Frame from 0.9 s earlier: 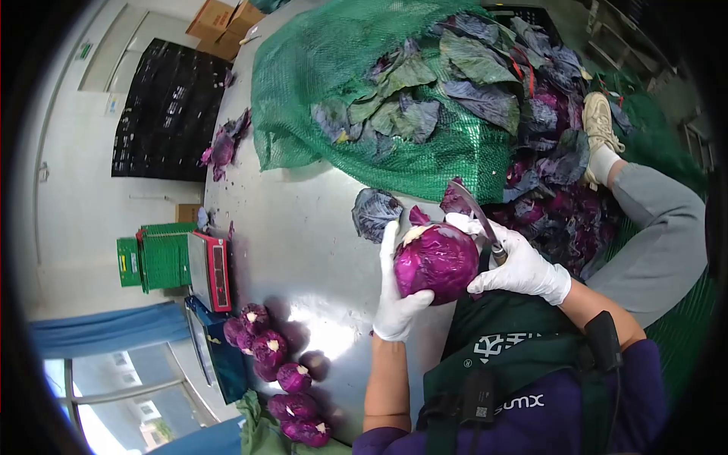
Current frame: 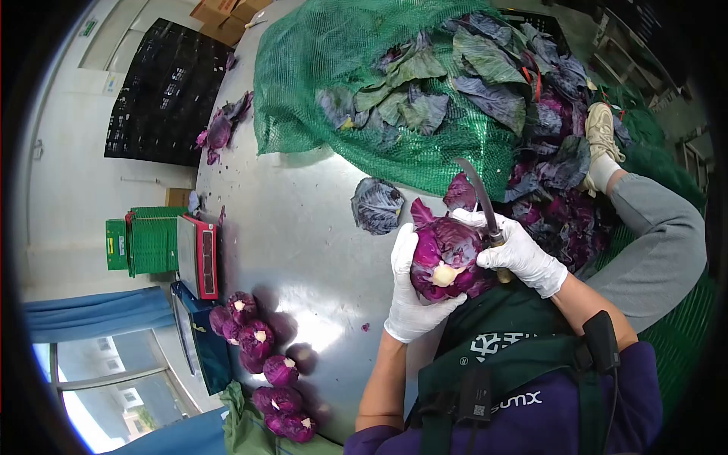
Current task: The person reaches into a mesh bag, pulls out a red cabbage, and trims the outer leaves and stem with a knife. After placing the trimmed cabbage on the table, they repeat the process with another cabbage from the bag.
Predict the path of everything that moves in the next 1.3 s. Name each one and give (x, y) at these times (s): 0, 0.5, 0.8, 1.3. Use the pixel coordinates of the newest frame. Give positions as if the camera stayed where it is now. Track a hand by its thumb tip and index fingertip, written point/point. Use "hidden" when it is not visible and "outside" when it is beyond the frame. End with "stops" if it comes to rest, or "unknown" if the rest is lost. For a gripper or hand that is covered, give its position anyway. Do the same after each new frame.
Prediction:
curved knife with wooden handle: (490, 218) (477, 225) (488, 218) (483, 221)
left hand: (463, 296)/(415, 236) (446, 271)/(424, 242) (396, 253)/(413, 231) (413, 274)/(410, 233)
right hand: (473, 265)/(459, 214) (462, 278)/(457, 224) (469, 266)/(462, 220) (460, 283)/(455, 223)

